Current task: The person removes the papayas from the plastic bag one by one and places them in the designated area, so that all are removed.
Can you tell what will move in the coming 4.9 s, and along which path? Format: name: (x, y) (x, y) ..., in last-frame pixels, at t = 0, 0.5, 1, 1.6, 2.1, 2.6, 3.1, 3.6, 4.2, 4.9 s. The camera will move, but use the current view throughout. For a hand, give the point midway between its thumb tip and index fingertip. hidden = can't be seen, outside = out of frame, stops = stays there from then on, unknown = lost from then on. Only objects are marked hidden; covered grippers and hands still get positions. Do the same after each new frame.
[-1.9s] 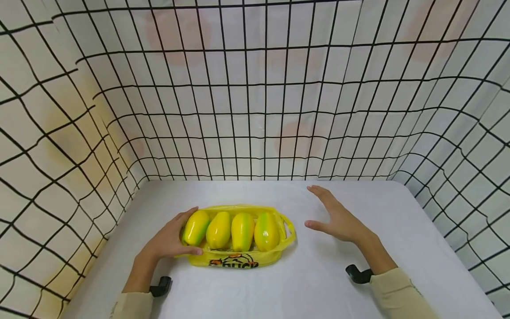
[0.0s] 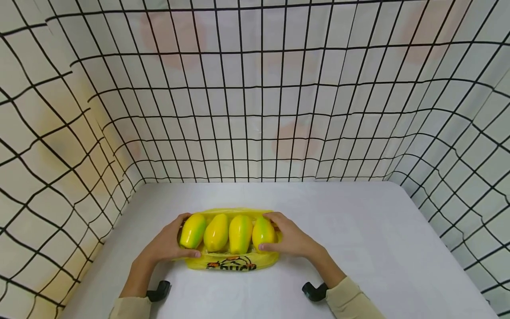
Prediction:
yellow papaya: (264, 234) (264, 234) (265, 233) (267, 231) (278, 226) (289, 221) (299, 223) (306, 226) (306, 232) (305, 234)
right hand: (265, 230) (265, 230) (266, 229) (268, 225) (280, 222) (291, 218) (301, 219) (307, 221) (307, 226) (307, 227)

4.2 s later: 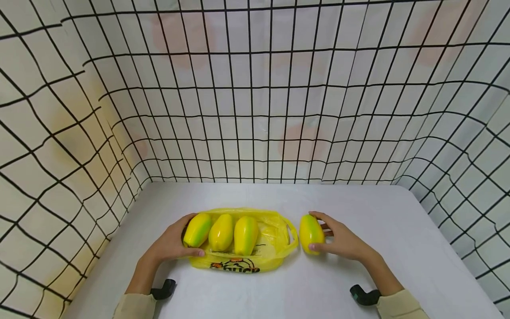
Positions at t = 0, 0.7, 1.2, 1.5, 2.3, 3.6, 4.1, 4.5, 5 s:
right hand: (313, 228) (312, 229) (311, 229) (313, 228) (316, 227) (309, 214) (297, 214) (291, 213) (280, 216)

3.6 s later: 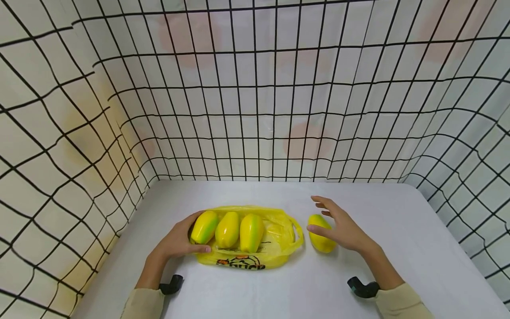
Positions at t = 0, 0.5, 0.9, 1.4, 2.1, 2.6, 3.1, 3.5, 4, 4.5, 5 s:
right hand: (314, 212) (302, 212) (296, 211) (284, 214) (272, 218) (269, 219) (262, 223) (256, 226) stops

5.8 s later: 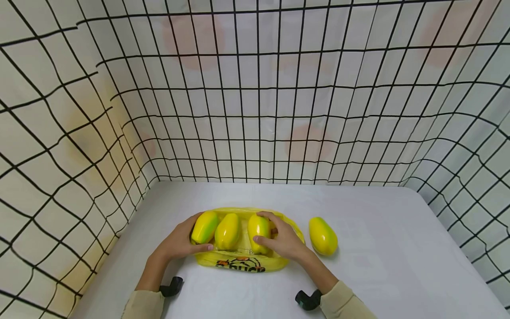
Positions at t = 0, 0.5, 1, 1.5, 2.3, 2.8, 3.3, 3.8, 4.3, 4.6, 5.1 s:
yellow papaya: (259, 234) (263, 233) (267, 230) (273, 226) (285, 222) (297, 219) (310, 217) (325, 216) (330, 217) (336, 220) (343, 222)
right hand: (259, 225) (263, 223) (268, 221) (274, 217) (288, 214) (301, 211) (314, 210) (330, 207) (335, 208) (340, 210) (348, 213)

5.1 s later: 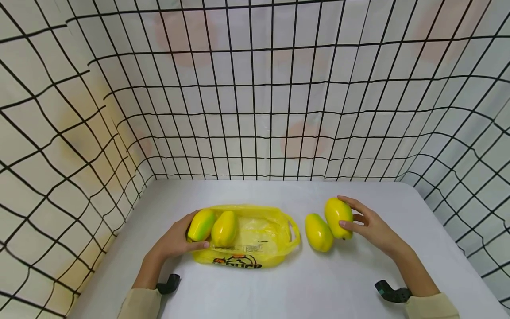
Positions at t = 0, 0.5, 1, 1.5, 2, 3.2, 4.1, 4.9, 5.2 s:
yellow papaya: (339, 218) (342, 222) (339, 228) (335, 232) (338, 234) stops
right hand: (343, 209) (347, 212) (342, 217) (337, 221) (337, 221) (341, 217) (340, 204) (317, 203) (305, 204)

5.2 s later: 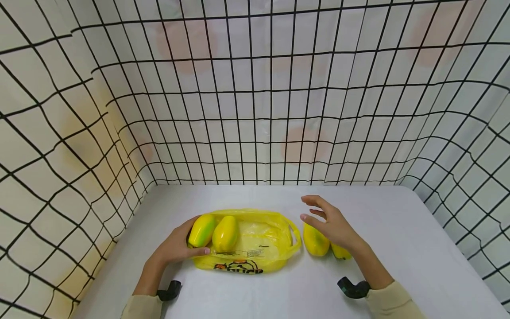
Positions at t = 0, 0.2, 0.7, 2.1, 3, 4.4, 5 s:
right hand: (305, 208) (299, 209) (286, 211) (262, 216) (245, 220) (232, 224) (228, 226)

